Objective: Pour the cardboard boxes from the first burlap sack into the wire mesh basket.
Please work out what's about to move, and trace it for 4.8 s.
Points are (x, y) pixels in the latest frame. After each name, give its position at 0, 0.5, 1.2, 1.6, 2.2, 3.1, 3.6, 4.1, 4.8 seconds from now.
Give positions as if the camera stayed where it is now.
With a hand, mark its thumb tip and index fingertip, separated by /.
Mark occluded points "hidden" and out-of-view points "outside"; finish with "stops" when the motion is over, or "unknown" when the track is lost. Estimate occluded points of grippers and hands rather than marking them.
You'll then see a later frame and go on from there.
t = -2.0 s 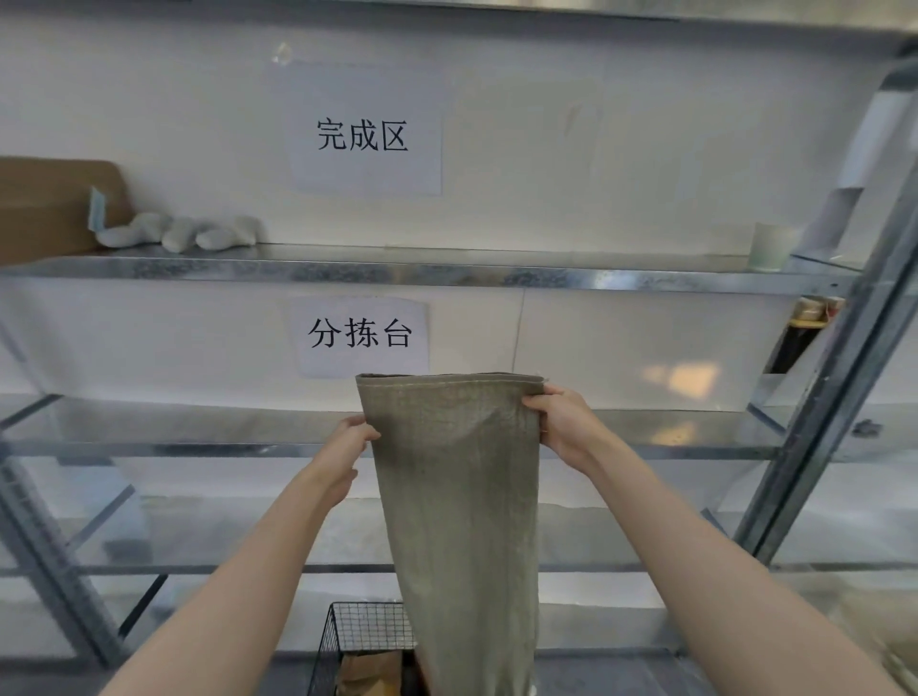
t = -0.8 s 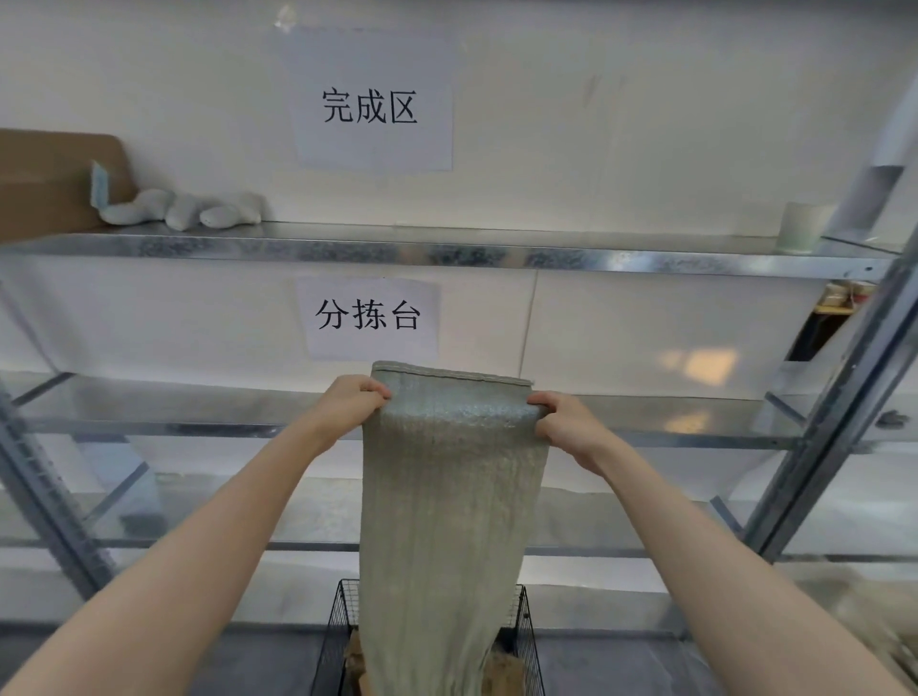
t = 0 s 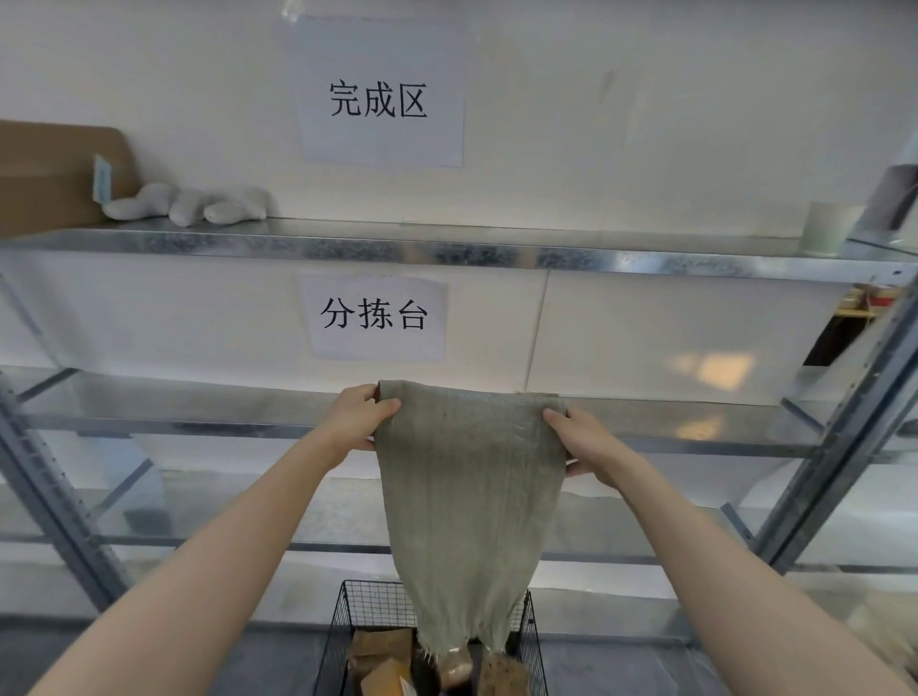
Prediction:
empty green woven sack: (468, 509) (448, 529) (465, 511) (457, 514) (467, 509) (474, 546) (465, 493) (451, 530) (450, 546)
left hand: (397, 398)/(402, 397) (368, 390)/(362, 421) (385, 406)/(377, 399) (382, 429)/(389, 399) (377, 406)/(388, 405) (383, 445)/(378, 414) (385, 424)/(394, 397) (389, 432)/(389, 431) (374, 408)/(377, 406)
right hand: (545, 413)/(538, 423) (529, 450)/(520, 437) (543, 429)/(561, 412) (534, 448)/(526, 408) (538, 417)/(532, 417) (536, 448)/(551, 431) (550, 440)/(529, 398) (542, 450)/(538, 449) (524, 469)/(508, 454)

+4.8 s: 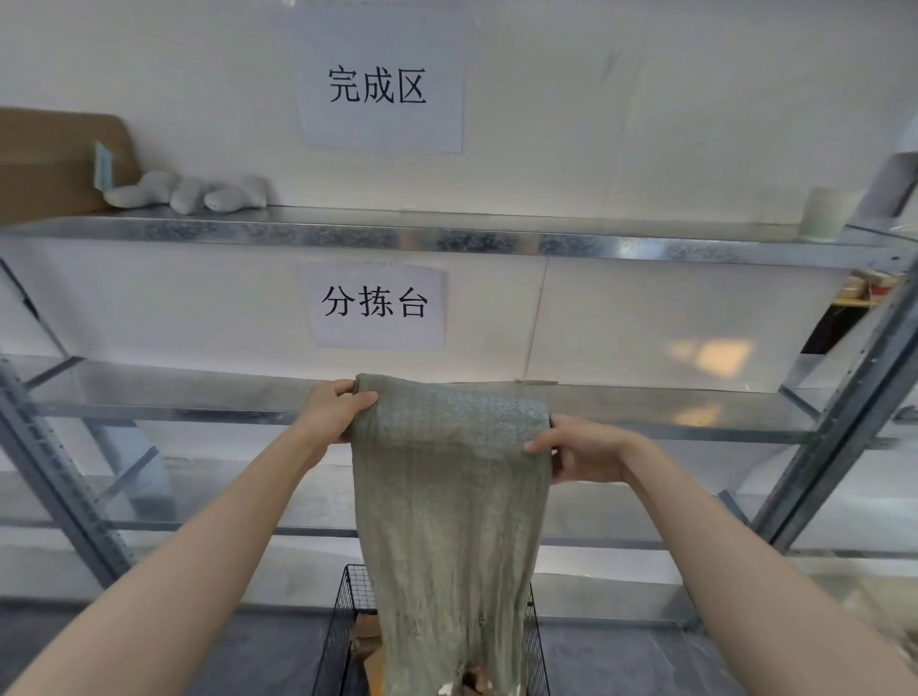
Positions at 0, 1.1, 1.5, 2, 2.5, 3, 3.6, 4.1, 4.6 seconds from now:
empty green woven sack: (449, 524) (468, 508) (463, 494) (473, 488) (475, 505) (478, 480) (473, 454) stops
left hand: (374, 391)/(377, 389) (384, 403)/(398, 389) (396, 425)/(392, 410) (383, 397)/(382, 394) (402, 430)/(393, 392) (379, 407)/(367, 381) (408, 431)/(395, 400) (399, 387)/(397, 379) (395, 392)/(366, 380)
right hand: (521, 449)/(506, 435) (543, 421)/(546, 397) (546, 429)/(530, 395) (546, 400)/(541, 396) (540, 433)/(530, 405) (547, 413)/(568, 381) (536, 430)/(533, 391) (536, 393)/(536, 391) (548, 435)/(533, 419)

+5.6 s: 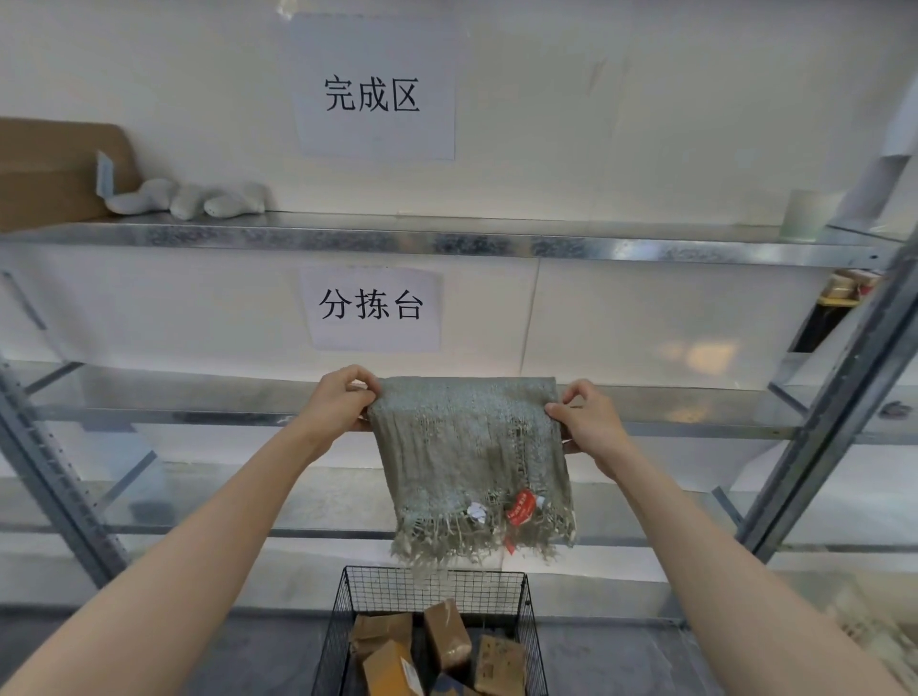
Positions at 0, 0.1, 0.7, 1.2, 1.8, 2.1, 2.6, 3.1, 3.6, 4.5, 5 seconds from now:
empty green woven sack: (473, 459) (471, 457) (463, 447) (459, 423) (452, 425) (419, 423) (271, 482) outside outside outside outside
left hand: (369, 395)/(379, 393) (375, 392)/(389, 394) (390, 426)/(399, 390) (376, 419)/(396, 399) (361, 406)/(349, 390) (311, 416)/(334, 406) (174, 511)/(157, 472) outside outside outside outside
right hand: (550, 405)/(563, 404) (549, 406)/(546, 404) (542, 432)/(524, 393) (545, 435)/(521, 416) (525, 409)/(540, 399) (504, 407)/(496, 396) (355, 469)/(341, 433) (99, 588)/(62, 545) outside outside outside

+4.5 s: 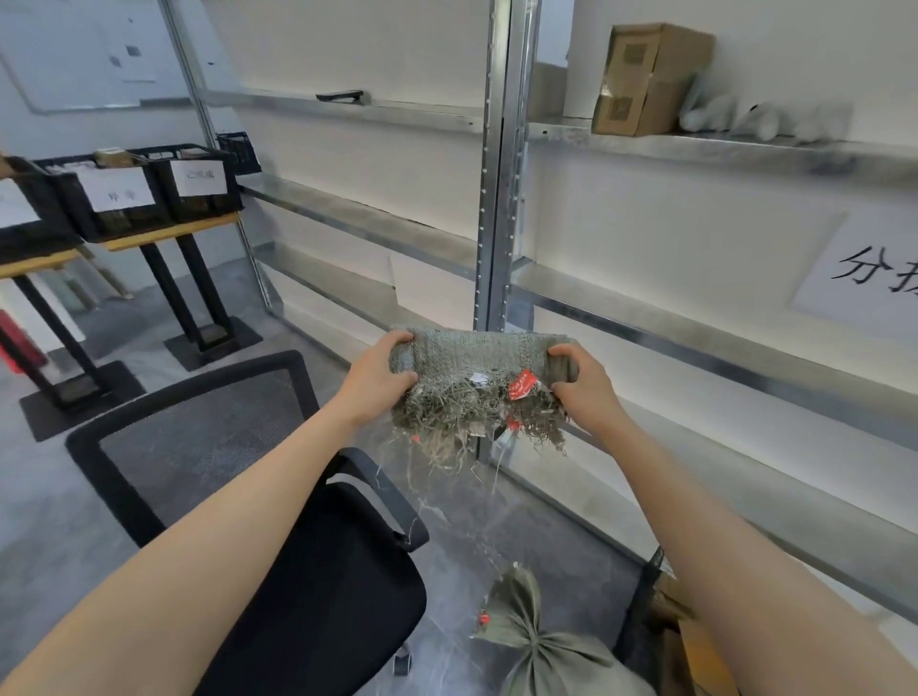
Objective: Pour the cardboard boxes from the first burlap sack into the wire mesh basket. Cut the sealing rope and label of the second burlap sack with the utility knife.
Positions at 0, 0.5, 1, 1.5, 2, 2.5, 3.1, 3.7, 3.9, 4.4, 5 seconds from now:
empty green woven sack: (479, 380) (488, 361) (473, 383) (478, 462) (476, 500) stops
left hand: (417, 371)/(413, 330) (443, 335)/(442, 313) (432, 360)/(432, 343) (446, 440)/(445, 426) (449, 487)/(450, 484) (458, 485)/(458, 486) (484, 470)/(480, 472) (574, 479)/(572, 479) (632, 507)/(624, 496) (798, 608)/(787, 625) outside
right hand: (562, 388)/(547, 351) (547, 352)/(535, 329) (516, 368)/(512, 354) (513, 445)/(508, 440) (511, 493)/(502, 488) (517, 501)/(516, 496) (555, 499)/(558, 498) (658, 517)/(663, 516) (727, 557)/(726, 551) outside outside

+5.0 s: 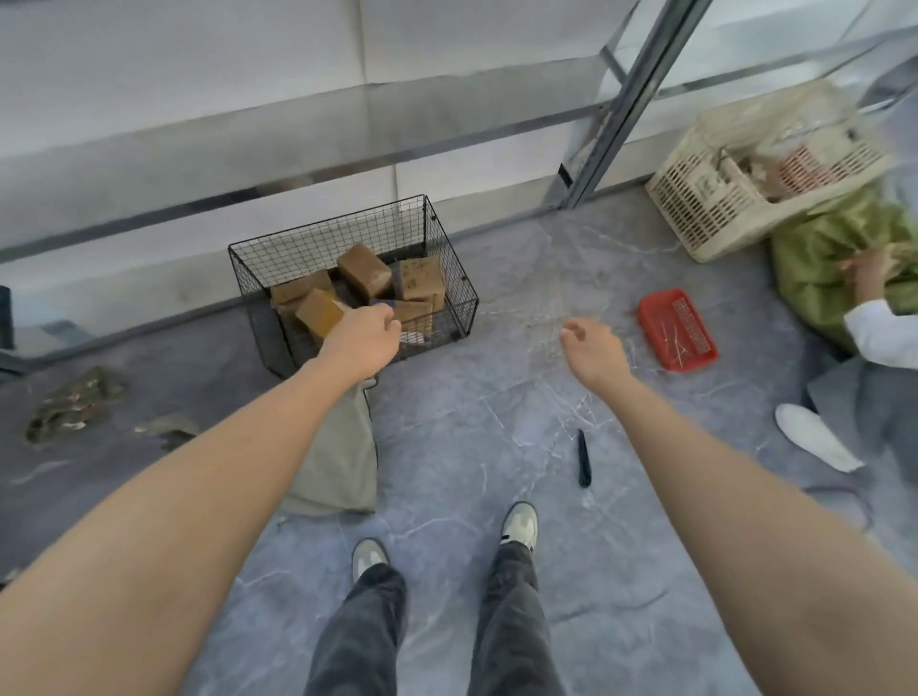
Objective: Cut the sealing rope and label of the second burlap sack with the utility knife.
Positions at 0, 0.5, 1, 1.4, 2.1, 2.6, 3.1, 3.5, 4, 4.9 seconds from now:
green and black utility knife: (584, 458) (584, 458) (583, 452) (583, 453) (549, 375) (470, 313) (333, 341) (256, 387) (218, 411) (244, 409)
left hand: (395, 316)/(390, 333) (505, 381)/(497, 380) (512, 403)/(508, 400) (506, 403)/(503, 396) (484, 362)/(479, 353) (392, 336)/(389, 330) (246, 407)/(239, 406) (202, 471)/(210, 477) (203, 468)/(214, 472) (234, 430)/(234, 434)
right hand: (566, 330)/(563, 336) (606, 400)/(606, 398) (584, 453)/(589, 450) (583, 465)/(590, 459) (545, 377)/(552, 371) (469, 321)/(471, 311) (334, 344)/(330, 331) (262, 394)/(255, 382) (223, 417)/(218, 408) (252, 416)/(244, 406)

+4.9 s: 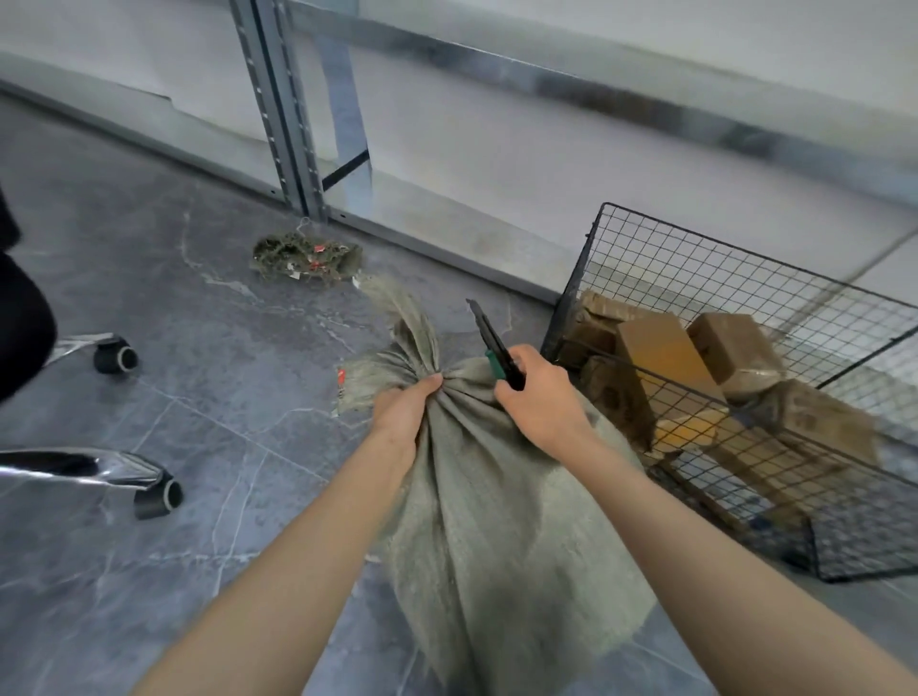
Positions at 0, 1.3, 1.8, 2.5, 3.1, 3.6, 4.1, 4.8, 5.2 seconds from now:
full tied green woven sack: (502, 531) (726, 674) (727, 688) (713, 689) (714, 681) (728, 662) (746, 655) (776, 620) (750, 567)
green and black utility knife: (501, 359) outside outside outside outside outside outside outside outside
left hand: (447, 380)/(439, 388) outside outside outside/(911, 602) outside outside outside (917, 492)/outside (908, 479)/outside
right hand: (499, 378)/(500, 357) outside outside outside outside outside outside outside outside

